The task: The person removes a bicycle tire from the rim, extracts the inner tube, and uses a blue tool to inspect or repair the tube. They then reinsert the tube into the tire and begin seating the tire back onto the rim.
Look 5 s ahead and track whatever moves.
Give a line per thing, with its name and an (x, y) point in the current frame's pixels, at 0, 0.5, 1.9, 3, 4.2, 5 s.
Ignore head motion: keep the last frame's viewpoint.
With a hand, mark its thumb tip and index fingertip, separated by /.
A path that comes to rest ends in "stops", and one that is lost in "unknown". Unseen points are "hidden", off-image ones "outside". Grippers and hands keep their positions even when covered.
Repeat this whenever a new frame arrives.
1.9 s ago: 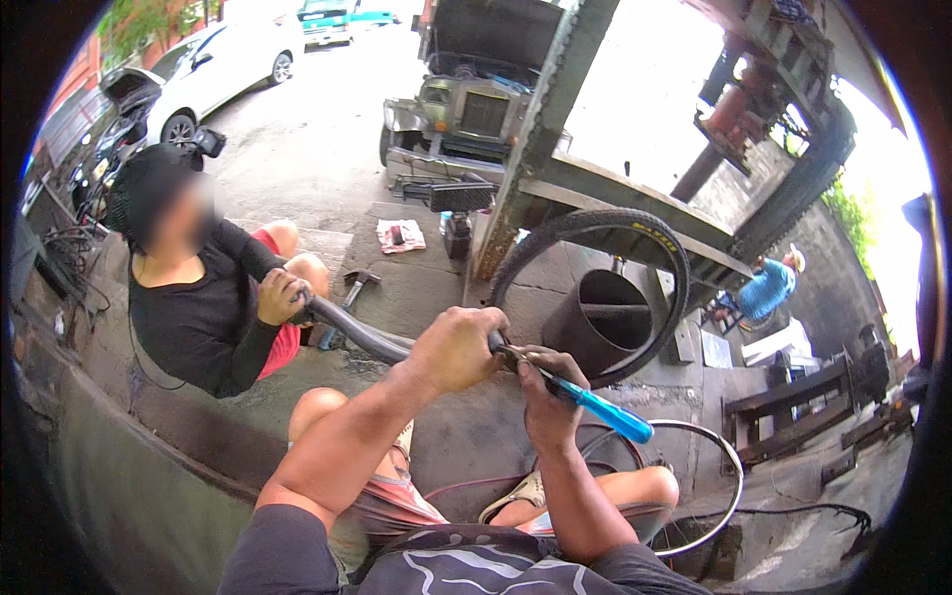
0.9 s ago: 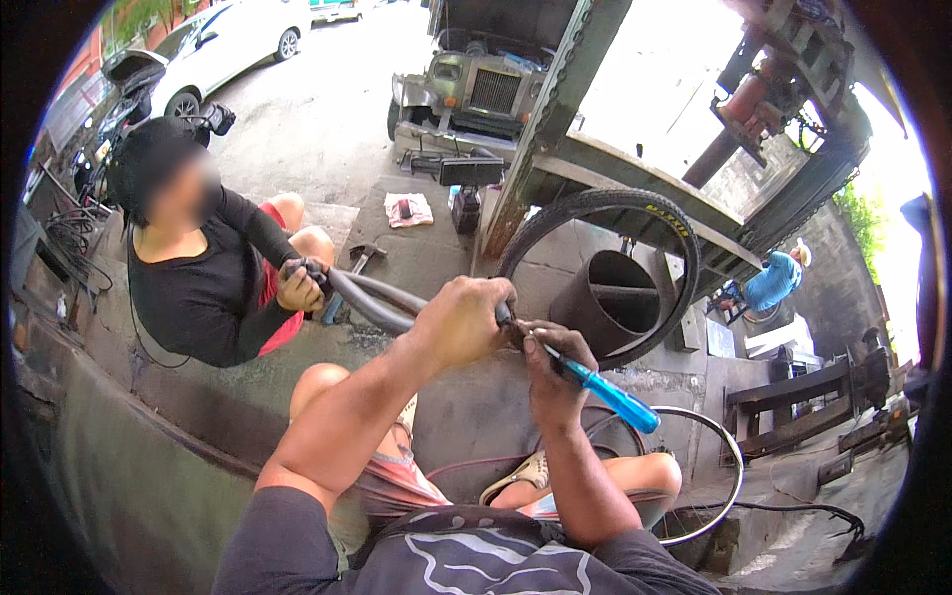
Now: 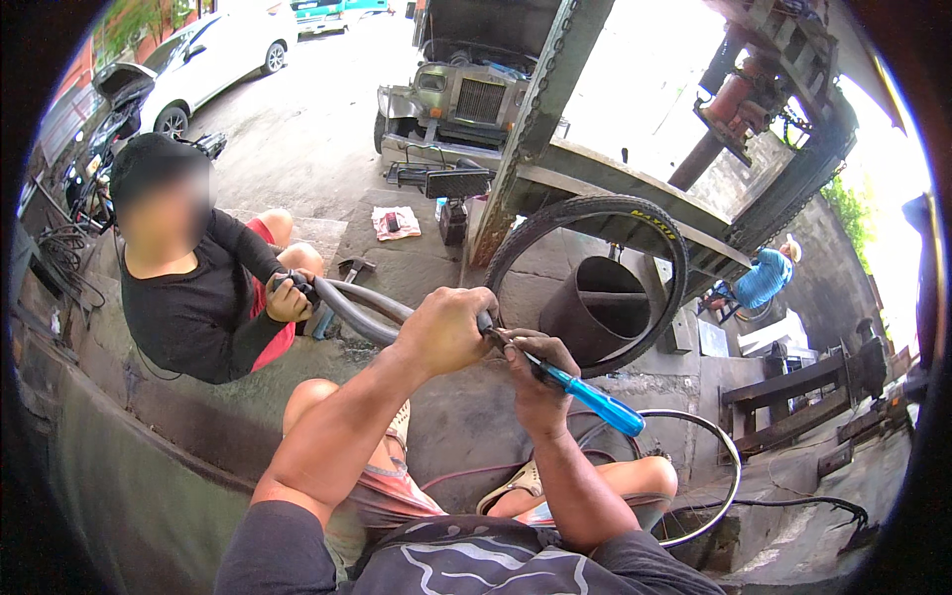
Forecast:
gray rubber inner tube: (372, 327) (374, 329) (375, 331) (388, 299) (391, 294) (372, 294)
blue-handled screwdriver: (583, 394) (581, 395) (585, 401) (584, 403) (495, 391) (595, 339)
left hand: (493, 330)/(485, 314) (493, 330)/(484, 314) (501, 332)/(489, 317) (501, 333)/(493, 319) (507, 349)/(511, 275) (469, 342)/(494, 273)
right hand: (505, 350)/(513, 344) (504, 351)/(514, 346) (509, 352)/(516, 347) (510, 354)/(518, 349) (497, 345)/(513, 333) (526, 305)/(523, 310)

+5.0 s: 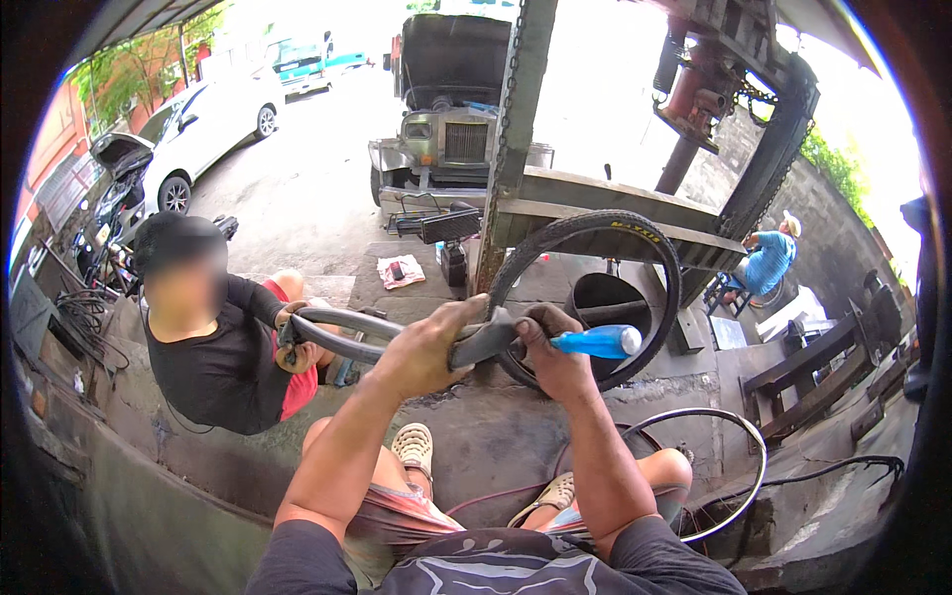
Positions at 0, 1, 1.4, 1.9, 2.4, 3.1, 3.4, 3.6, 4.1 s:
gray rubber inner tube: (379, 327) (391, 341) (361, 363) (351, 366) (364, 340) (361, 338) (360, 336) (360, 335) (355, 342)
blue-handled screwdriver: (583, 342) (541, 372) (550, 368) (563, 375) (578, 373) (561, 388) (558, 388) (552, 393) (545, 396)
left hand: (471, 361)/(482, 296) (492, 361)/(502, 319) (495, 370)/(493, 336) (453, 313)/(453, 327) (450, 318)/(445, 308) (441, 306)/(437, 305) stops
right hand: (513, 320)/(514, 326) (499, 333)/(498, 336) (499, 339)/(501, 343) (496, 341)/(487, 334) (487, 344)/(487, 334) (473, 341)/(477, 333) (469, 343)/(475, 333) (465, 342)/(473, 333) (461, 342)/(467, 334)

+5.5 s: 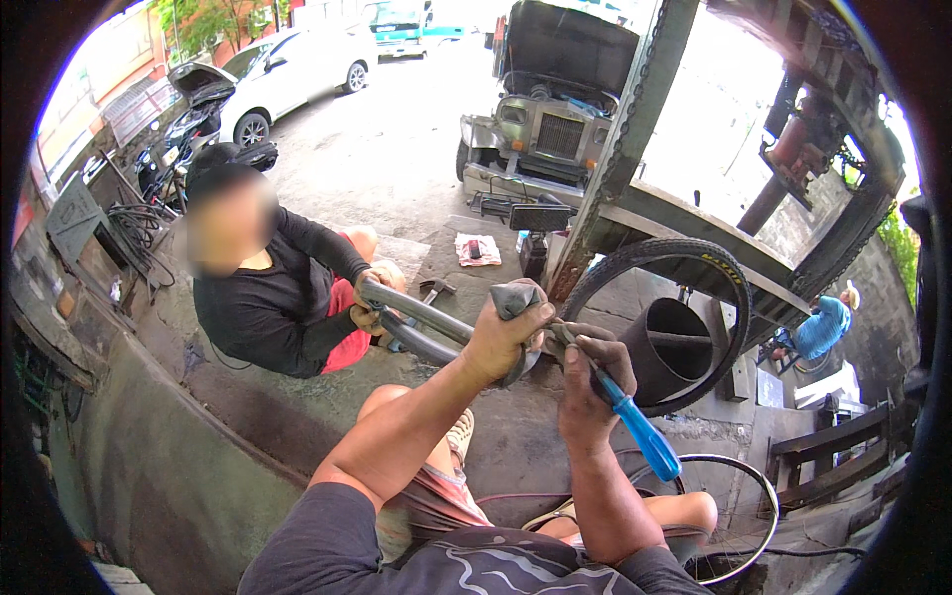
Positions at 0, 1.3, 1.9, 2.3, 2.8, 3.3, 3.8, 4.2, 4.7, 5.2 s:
gray rubber inner tube: (443, 324) (431, 307) (410, 330) (388, 312) (503, 350) (431, 354) (400, 351) (393, 317) stops
blue-handled screwdriver: (632, 419) (591, 422) (588, 417) (559, 386) (799, 538) outside outside stops
spoked bicycle wheel rim: (702, 513) (702, 513) (702, 513) (702, 513) (702, 513) (702, 513) (698, 513) (719, 499) (722, 435) (582, 425)
left hand: (549, 305)/(541, 306) (523, 298)/(517, 300) (518, 295)/(512, 296) (506, 287)/(505, 281) (520, 371)/(542, 342) (512, 449)/(524, 436) (465, 461)/(477, 439) (493, 448)/(502, 424) (605, 409)/(626, 353) (525, 388)/(543, 375)
right hand: (568, 350)/(576, 342) (543, 348)/(551, 341) (542, 346)/(547, 337) (550, 342)/(557, 331) (734, 504)/(730, 494) outside (724, 560)/(714, 582) (752, 516)/(751, 518) (792, 456)/(803, 443) (665, 457)/(673, 444)

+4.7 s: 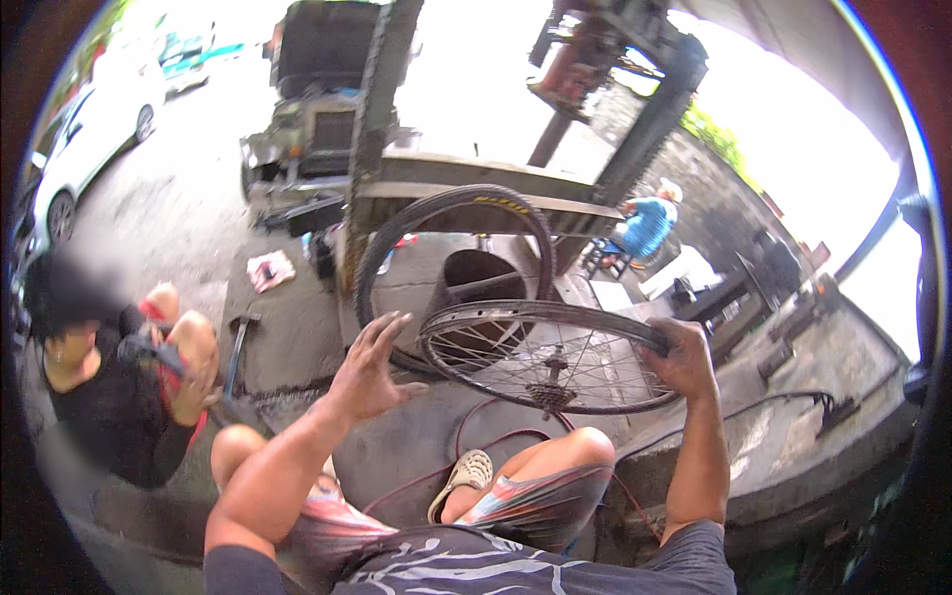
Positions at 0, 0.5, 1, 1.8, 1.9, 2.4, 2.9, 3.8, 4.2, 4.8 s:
spoked bicycle wheel rim: (553, 354) (413, 399) (414, 404) (408, 393) (407, 394) (396, 401) (415, 396) (404, 387) (404, 386) (412, 385)
left hand: (414, 378)/(407, 318) (329, 390)/(337, 370) (375, 404)/(386, 381) (381, 374)/(373, 368) (382, 375)/(375, 365) (371, 387)/(353, 376) (310, 395)/(310, 352) (403, 386)/(419, 348) (382, 383)/(401, 369) (385, 389)/(403, 369)
right hand: (637, 346)/(645, 330) (505, 397)/(506, 381) (471, 396)/(462, 352) (455, 387)/(462, 364) (454, 389)/(461, 369) (463, 391)/(458, 372) (481, 385)/(481, 362) (454, 398)/(437, 362) (544, 381)/(542, 369) (475, 392)/(480, 356)

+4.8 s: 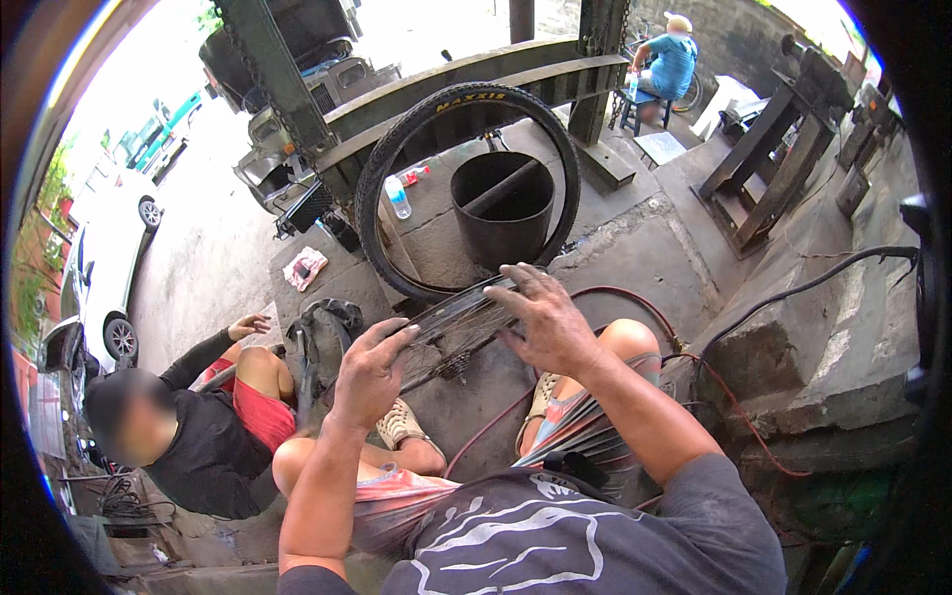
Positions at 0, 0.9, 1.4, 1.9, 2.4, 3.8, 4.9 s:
spoked bicycle wheel rim: (454, 330) (450, 307) (452, 312) (449, 306) (453, 309) (521, 298) (475, 337)
black knobby bicycle tire: (461, 95) (461, 95) (461, 95) (461, 95) (461, 95) (460, 104) (432, 191)
left hand: (404, 356)/(413, 330) (354, 341)/(342, 322) (357, 340)/(345, 322) (362, 336)/(351, 318) (366, 335)/(356, 320) (413, 142)/(392, 110) (395, 265)/(358, 237)
right hand: (509, 324)/(500, 282) (548, 251)/(557, 235) (513, 259)/(511, 230) (519, 256)/(517, 234) (523, 256)/(523, 234) (550, 284)/(527, 261) (510, 272)/(500, 248)

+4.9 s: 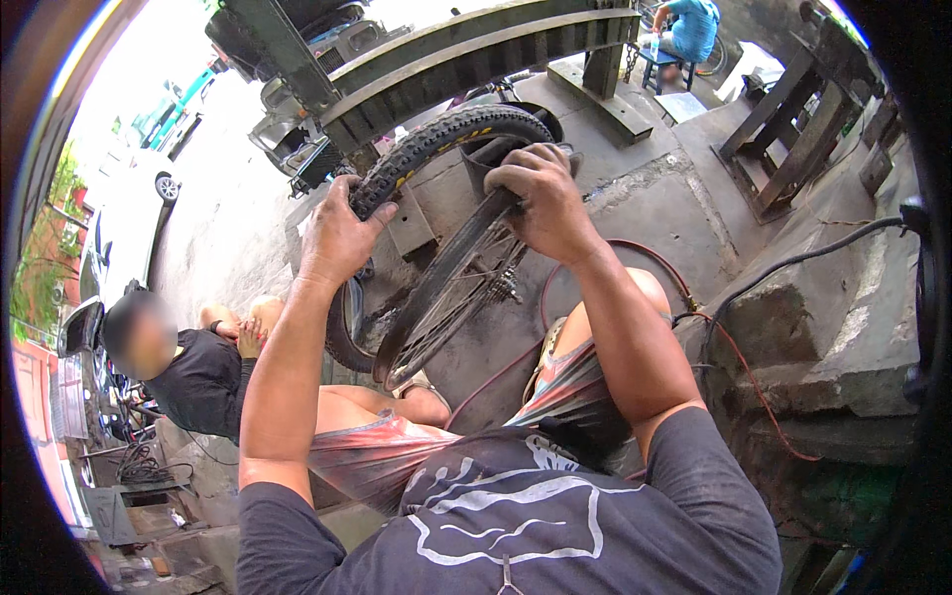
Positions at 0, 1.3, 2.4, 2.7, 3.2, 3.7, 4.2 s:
spoked bicycle wheel rim: (466, 275) (446, 270) (454, 257) (444, 260) (566, 252) (579, 230) (595, 228)
black knobby bicycle tire: (434, 138) (416, 160) (421, 155) (414, 163) (422, 187) (385, 263) (369, 243)
left hand: (389, 206)/(354, 181) (392, 220)/(356, 191) (395, 217)/(362, 187) (396, 223)/(361, 193) (414, 244)/(386, 196) (178, 225)/(157, 225) (59, 216)/(52, 221)
right hand: (503, 210)/(490, 184) (468, 212)/(455, 191) (468, 205)/(461, 180) (515, 187)/(499, 161) (645, 189)/(631, 164) (635, 174)/(630, 168) (638, 178)/(629, 164)

